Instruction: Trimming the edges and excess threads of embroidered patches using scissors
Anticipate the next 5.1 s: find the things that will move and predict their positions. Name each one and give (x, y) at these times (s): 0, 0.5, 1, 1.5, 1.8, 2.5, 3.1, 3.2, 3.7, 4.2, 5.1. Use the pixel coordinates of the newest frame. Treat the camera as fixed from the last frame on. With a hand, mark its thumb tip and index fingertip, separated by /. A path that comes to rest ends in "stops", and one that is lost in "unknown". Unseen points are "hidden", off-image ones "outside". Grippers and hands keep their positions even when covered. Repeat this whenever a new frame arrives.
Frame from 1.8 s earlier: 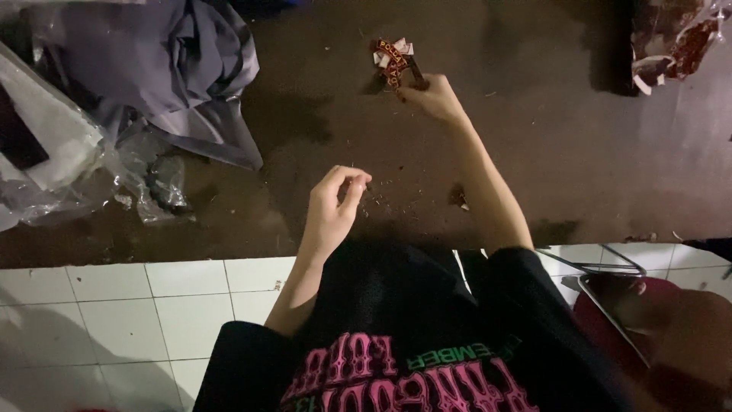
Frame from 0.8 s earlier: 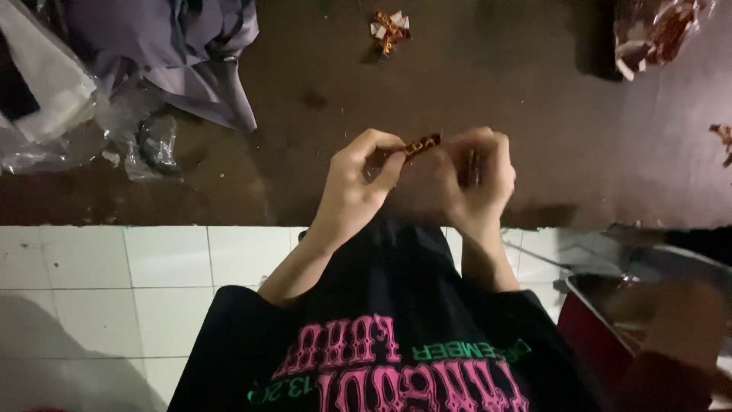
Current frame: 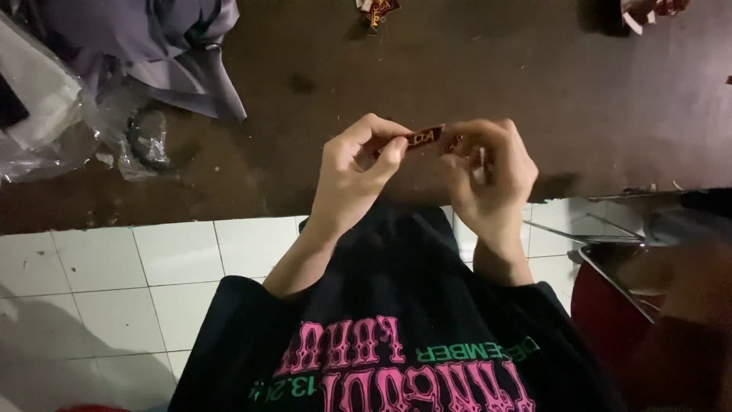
red and black POLDA embroidered patch: (412, 141) (428, 147) (426, 135) (436, 140) (437, 135) (435, 126) (442, 130) (440, 131) (440, 125) (436, 123) (438, 135)
small metal thread snips: (480, 160) (453, 163) (456, 155) (458, 147) (470, 150) (469, 147) (459, 150) (451, 147) (458, 158) (479, 144) (482, 155)
left hand: (402, 143)/(411, 137) (415, 150)/(425, 143) (411, 140)/(423, 134) (423, 134)/(435, 141) (421, 138)/(433, 142) (420, 139)/(430, 129) (425, 141)/(434, 141) (428, 139)/(439, 140) (425, 137)/(435, 129) (422, 134)/(430, 125) (421, 141)/(441, 129)
right hand: (447, 150)/(453, 132) (439, 169)/(452, 155) (439, 168)/(456, 150) (442, 162)/(463, 141) (470, 154)/(453, 143) (453, 153)/(468, 135) (439, 157)/(459, 138) (447, 155)/(449, 136) (444, 165)/(456, 151) (461, 148)/(475, 130) (453, 163)/(472, 135)

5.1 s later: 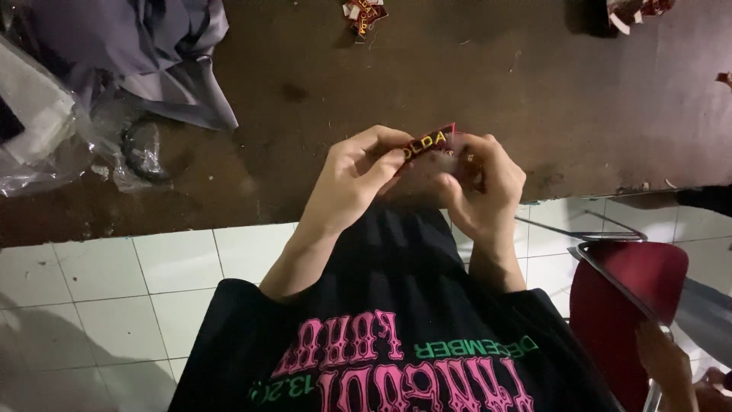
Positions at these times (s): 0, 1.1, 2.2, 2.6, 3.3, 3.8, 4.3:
red and black POLDA embroidered patch: (419, 145) (412, 135) (396, 131) (401, 134) (410, 148) (402, 133) (398, 135)
small metal thread snips: (464, 164) (445, 166) (479, 156) (453, 160) (453, 178) (467, 173) (440, 154)
left hand: (401, 152)/(421, 140) (404, 144)/(409, 136) (391, 141)/(397, 133) (394, 144)/(405, 132) (409, 159)/(416, 154) (400, 138)/(404, 132) (400, 142)/(408, 130)
right hand: (435, 172)/(454, 144) (424, 172)/(443, 158) (461, 145)/(453, 164) (430, 163)/(453, 142) (422, 143)/(429, 148) (439, 155)/(433, 172) (422, 161)/(441, 141)

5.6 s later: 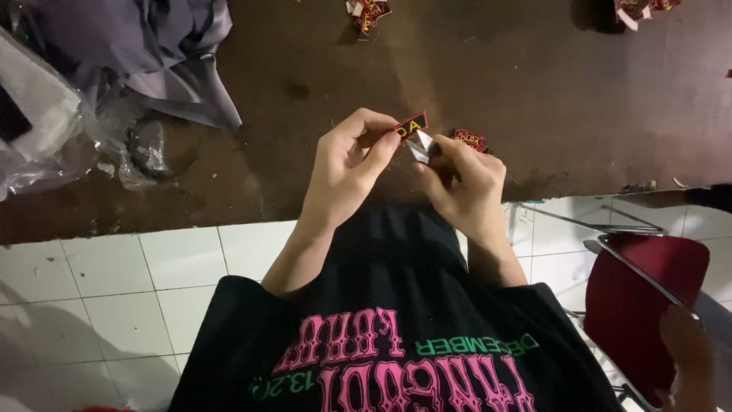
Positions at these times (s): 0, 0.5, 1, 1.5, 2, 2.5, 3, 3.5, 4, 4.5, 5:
red and black POLDA embroidered patch: (397, 132) (400, 134) (397, 132) (398, 135) (398, 137) (398, 140) (424, 139) (413, 131) (414, 133) (413, 135) (413, 143)
small metal thread snips: (436, 158) (437, 158) (442, 154) (442, 150) (450, 150) (505, 116) (501, 130) (470, 175) (436, 159) (435, 163) (422, 164)
left hand: (395, 135)/(403, 129) (396, 138)/(405, 132) (396, 138)/(403, 126) (396, 140)/(411, 128) (396, 140)/(411, 126) (395, 143)/(402, 143) (348, 113)/(376, 136) (384, 138)/(392, 134) (391, 140)/(401, 132) (397, 139)/(401, 137) (406, 144)/(411, 144)
right hand: (417, 163)/(430, 143) (420, 162)/(432, 144) (424, 157)/(434, 143) (428, 156)/(438, 140) (436, 150)/(442, 138) (483, 101)/(475, 89) (455, 131)/(453, 129) (437, 172)/(459, 148) (420, 165)/(439, 152) (415, 167)/(436, 161) (414, 170)/(412, 158)

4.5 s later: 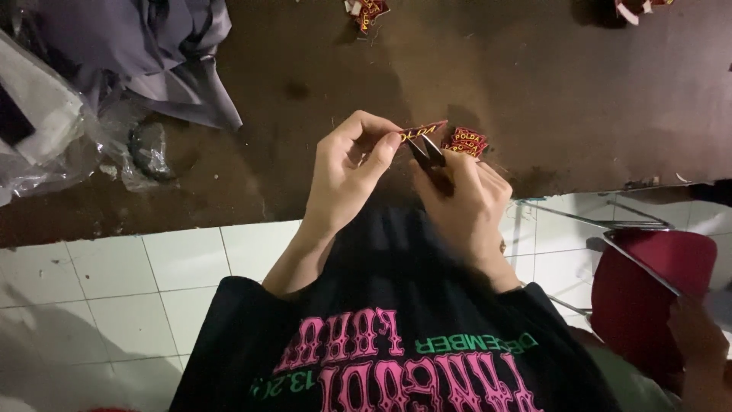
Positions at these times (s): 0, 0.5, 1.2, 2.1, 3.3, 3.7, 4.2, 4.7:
red and black POLDA embroidered patch: (413, 134) (412, 142) (410, 145) (412, 132) (414, 125) (419, 123) (391, 111) (409, 123)
left hand: (397, 138)/(401, 136) (405, 143)/(411, 143) (405, 143)/(411, 149) (396, 141)/(404, 139) (394, 135)/(410, 124) (399, 139)/(411, 141) (393, 145)/(401, 141) (386, 141)/(400, 153)
right hand: (415, 166)/(436, 160) (414, 168)/(412, 157) (418, 161)/(412, 154) (413, 165)/(430, 140) (420, 159)/(440, 141) (418, 154)/(429, 139) (415, 164)/(426, 139) (419, 164)/(428, 145)

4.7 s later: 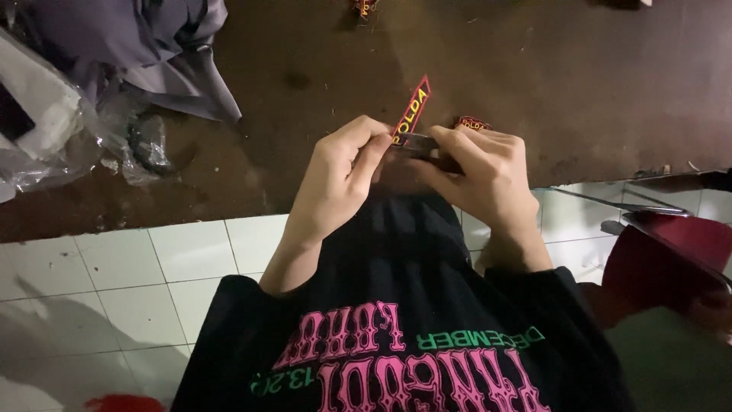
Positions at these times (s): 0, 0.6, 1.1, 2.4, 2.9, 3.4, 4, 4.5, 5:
red and black POLDA embroidered patch: (409, 116) (414, 119) (430, 128) (435, 119) (431, 118) stops
small metal thread snips: (429, 147) (436, 153) (494, 117) (492, 119) (441, 148) (438, 148) (429, 148) (434, 144) (441, 147)
left hand: (385, 135)/(401, 147) (386, 133)/(397, 145) (406, 140)/(407, 142) (396, 115)/(409, 115) (400, 116)/(411, 121) (400, 119)/(412, 124) (398, 125)/(409, 132) (396, 134)/(406, 125) (399, 133)/(406, 126)
right hand: (420, 158)/(429, 138) (422, 159)/(433, 145) (457, 117)/(458, 133) (455, 120)/(450, 128) (418, 157)/(444, 136) (423, 158)/(445, 141) (413, 156)/(423, 138) (418, 157)/(433, 136) (424, 153)/(434, 138)

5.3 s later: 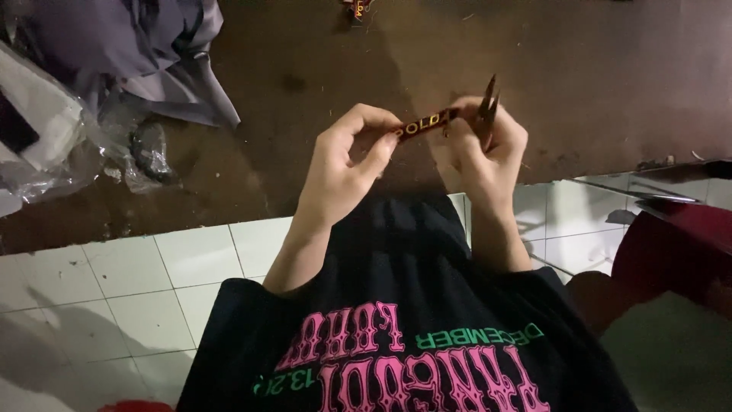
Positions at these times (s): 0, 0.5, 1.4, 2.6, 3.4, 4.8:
red and black POLDA embroidered patch: (424, 124) (410, 141) (386, 132) (384, 137) (403, 131) (424, 139)
small metal thread snips: (486, 117) (471, 133) (450, 135) (460, 139) (432, 147) (496, 125)
left hand: (392, 134)/(402, 125) (358, 106)/(407, 135) (401, 125)/(407, 120) (390, 135)/(403, 127) (410, 143)/(410, 130) (405, 157)/(423, 120)
right hand: (456, 126)/(451, 116) (435, 135)/(434, 139) (432, 143)/(448, 114) (442, 143)/(447, 118) (423, 155)/(424, 153) (453, 140)/(451, 129)

